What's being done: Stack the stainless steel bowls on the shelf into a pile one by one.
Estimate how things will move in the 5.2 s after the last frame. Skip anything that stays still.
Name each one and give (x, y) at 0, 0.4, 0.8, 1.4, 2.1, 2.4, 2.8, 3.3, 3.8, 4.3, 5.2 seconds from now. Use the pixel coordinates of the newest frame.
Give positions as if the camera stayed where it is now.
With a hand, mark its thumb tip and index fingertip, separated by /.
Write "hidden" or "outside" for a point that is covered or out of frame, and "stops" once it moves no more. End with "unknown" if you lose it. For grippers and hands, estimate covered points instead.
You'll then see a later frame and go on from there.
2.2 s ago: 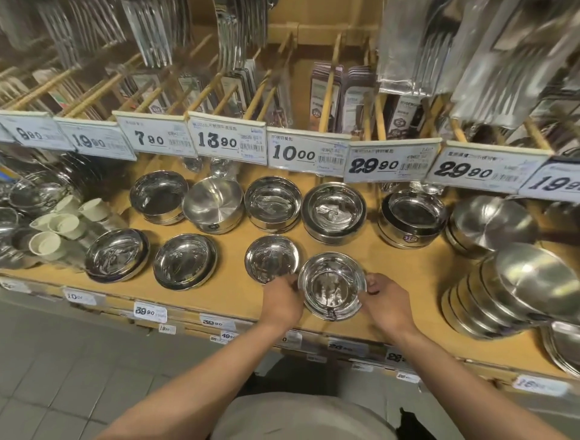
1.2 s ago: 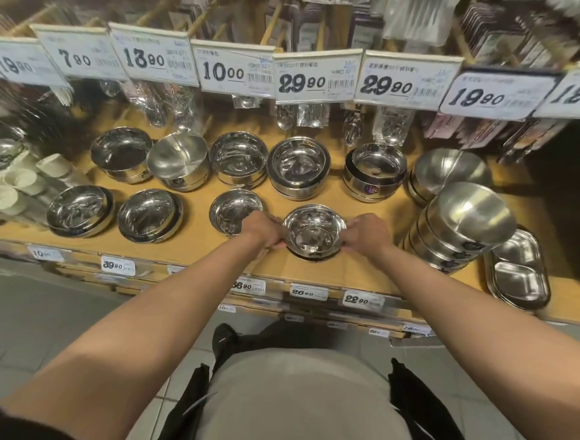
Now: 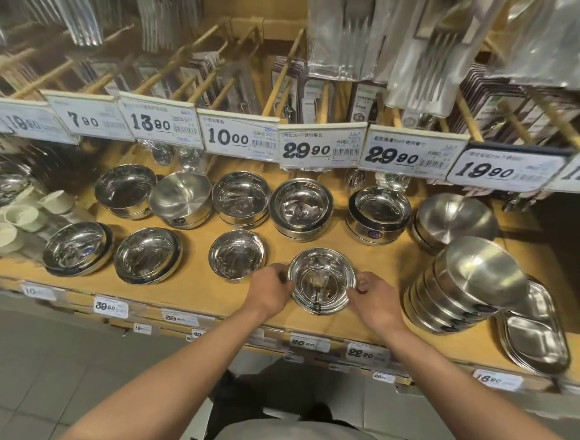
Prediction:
small polished steel bowl: (145, 253) (145, 253) (145, 253) (143, 251) (143, 238) (181, 241) (200, 250) (203, 248) (210, 253) (207, 250) (208, 257)
left hand: (290, 280)/(291, 280) (233, 255)/(237, 255) (125, 269)/(129, 269) (120, 251)/(119, 256) (126, 230)/(121, 232) (161, 239)/(159, 236) (183, 249)/(179, 248) (186, 240)/(193, 238) (189, 254)/(186, 250) (185, 249)/(181, 247) (34, 237)/(34, 238)
right hand: (348, 286)/(351, 277) (345, 261)/(343, 255) (270, 264)/(266, 256) (226, 264)/(236, 260) (207, 243)/(221, 237) (205, 239)/(203, 230) (228, 255)/(215, 255) (226, 255)/(223, 251) (242, 258)/(238, 255) (241, 258)/(237, 256) (147, 214)/(150, 215)

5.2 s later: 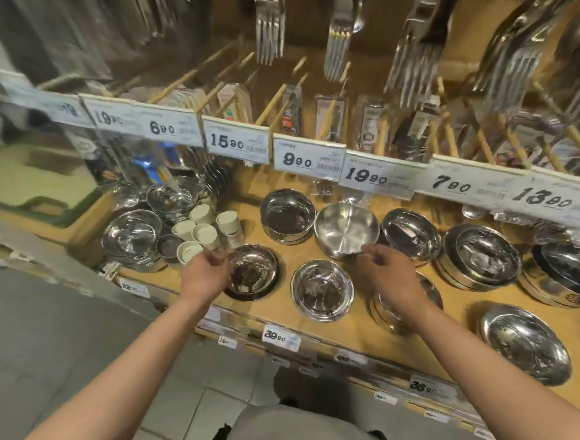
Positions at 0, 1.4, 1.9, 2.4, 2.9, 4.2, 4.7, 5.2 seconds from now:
small polished steel bowl: (250, 269) (357, 243) (408, 263) (407, 274) (416, 283) (419, 322) stops
small polished steel bowl: (486, 253) (486, 253) (486, 253) (479, 256) (491, 251) (421, 281) (419, 282) (416, 282)
left hand: (229, 262)/(227, 263) (336, 267)/(339, 264) (387, 275)/(388, 267) (379, 276)/(383, 273) (392, 274)/(384, 274) (392, 279)/(390, 269) (388, 279)/(385, 266) (385, 260)/(383, 280)
right hand: (359, 254)/(354, 254) (492, 314)/(481, 316) (525, 272)/(526, 270) (500, 259)/(514, 266) (513, 264)/(516, 259) (448, 292)/(458, 298) (446, 297)/(455, 306) (447, 286)/(439, 292)

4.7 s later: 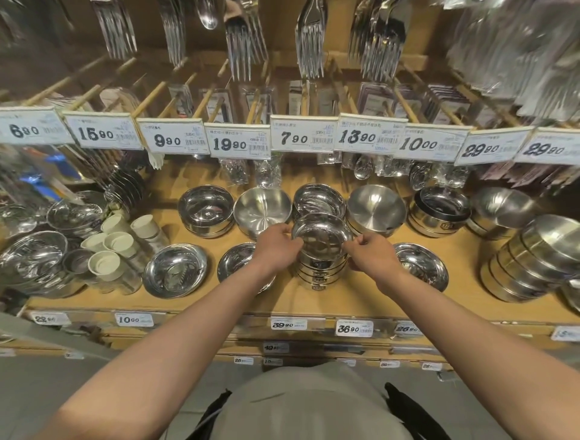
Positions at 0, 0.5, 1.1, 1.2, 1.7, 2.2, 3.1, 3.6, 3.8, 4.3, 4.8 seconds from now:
left hand: (298, 241)/(296, 232) (293, 225)/(296, 243) (295, 227)/(303, 234) (296, 224)/(302, 232) (294, 226)/(299, 232) (297, 227)/(306, 240) (299, 223)/(300, 235) (298, 230)/(300, 243) (299, 231)/(299, 242) (300, 229)/(300, 237) (299, 231)/(300, 237)
right hand: (345, 244)/(352, 249) (345, 235)/(344, 243) (346, 234)/(344, 250) (346, 233)/(343, 245) (346, 232)/(341, 246) (346, 231)/(336, 242) (349, 233)/(343, 241) (349, 238)/(341, 232) (350, 237)/(343, 232) (347, 235)/(343, 244) (347, 235)/(343, 244)

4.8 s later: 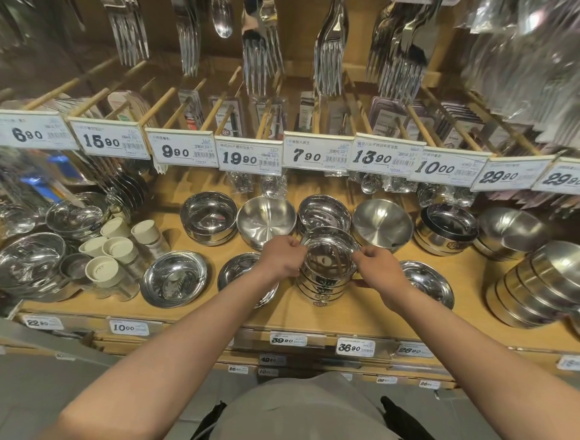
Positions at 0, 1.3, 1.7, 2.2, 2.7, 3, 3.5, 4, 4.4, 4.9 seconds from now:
small polished steel bowl with sticker: (449, 224) (449, 224) (449, 224) (458, 229) (454, 227) (438, 229) (415, 243) (343, 231) (335, 238) (333, 245)
left hand: (304, 245)/(305, 252) (419, 238)/(425, 243) (449, 216)/(449, 224) (448, 217)/(448, 224) (437, 205)/(445, 212) (417, 218)/(421, 224) (394, 230)/(387, 238) (317, 204)/(317, 208) (308, 223)/(304, 237) (308, 234)/(308, 240)
right hand: (353, 251)/(348, 261) (496, 260)/(487, 264) (496, 268)/(485, 272) (487, 269)/(479, 264) (482, 271)/(471, 267) (470, 271)/(463, 269) (459, 227)/(446, 233) (371, 225)/(367, 224) (362, 230)/(358, 231) (357, 247)/(354, 252)

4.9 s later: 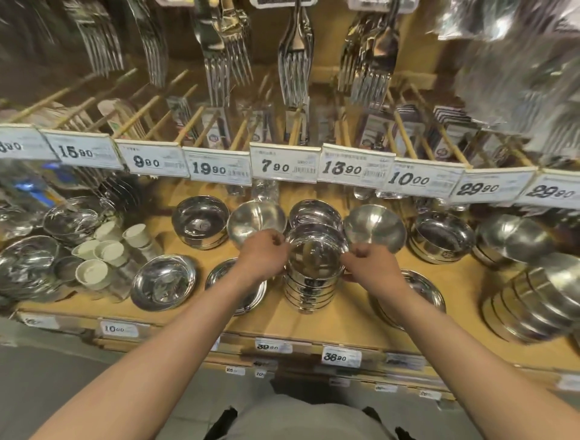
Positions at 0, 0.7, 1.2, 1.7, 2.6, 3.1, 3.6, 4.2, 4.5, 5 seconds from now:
wide-rimmed shiny steel bowl: (419, 295) (419, 295) (419, 295) (397, 298) (382, 303) (382, 303) (382, 303) (377, 325) (357, 346) (230, 329)
larger brushed steel bowl: (374, 229) (374, 229) (374, 229) (374, 229) (374, 229) (378, 231) (403, 238) (426, 279) (417, 297) (407, 299)
left hand: (290, 242)/(290, 248) (289, 237)/(288, 246) (275, 227)/(284, 250) (273, 232)/(285, 249) (258, 265)/(270, 269) (273, 318)/(276, 316) (362, 326)/(354, 325) (358, 333)/(350, 334) (336, 354)/(333, 352) (207, 347)/(206, 351)
right hand: (340, 256)/(336, 261) (339, 254)/(336, 258) (412, 283)/(406, 291) (410, 316)/(420, 319) (398, 252)/(403, 253) (391, 247)/(392, 251) (424, 257)/(424, 258) (449, 300)/(449, 292) (438, 317)/(439, 311) (422, 328)/(422, 339)

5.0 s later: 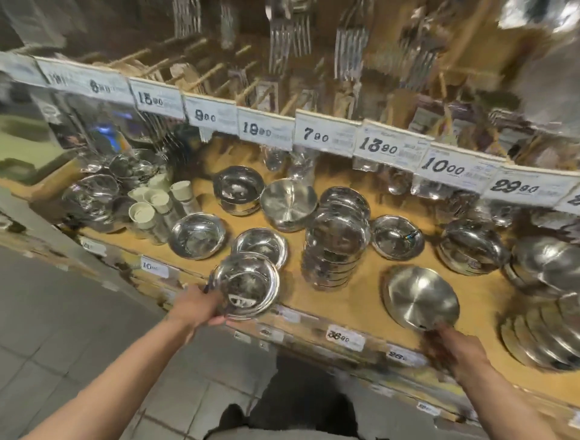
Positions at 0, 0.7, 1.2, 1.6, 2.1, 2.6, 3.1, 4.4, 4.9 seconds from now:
wide-rimmed shiny steel bowl: (246, 285) (252, 241) (249, 245) (248, 244) (247, 242) (250, 239) (251, 242) (250, 238) (247, 238)
left hand: (224, 295)/(222, 299) (230, 243)/(228, 254) (232, 231)/(225, 230) (231, 240)/(228, 233) (224, 255)/(220, 249) (223, 232)/(230, 221) (220, 240)/(223, 238) (221, 232)/(225, 239) (216, 230)/(219, 240)
right hand: (429, 329)/(428, 340) (266, 263)/(264, 266) (253, 263)/(272, 263) (261, 258)/(272, 256) (267, 243)/(272, 236) (263, 248)/(272, 249) (266, 247)/(275, 246) (267, 247)/(270, 249) (266, 247)/(266, 254)

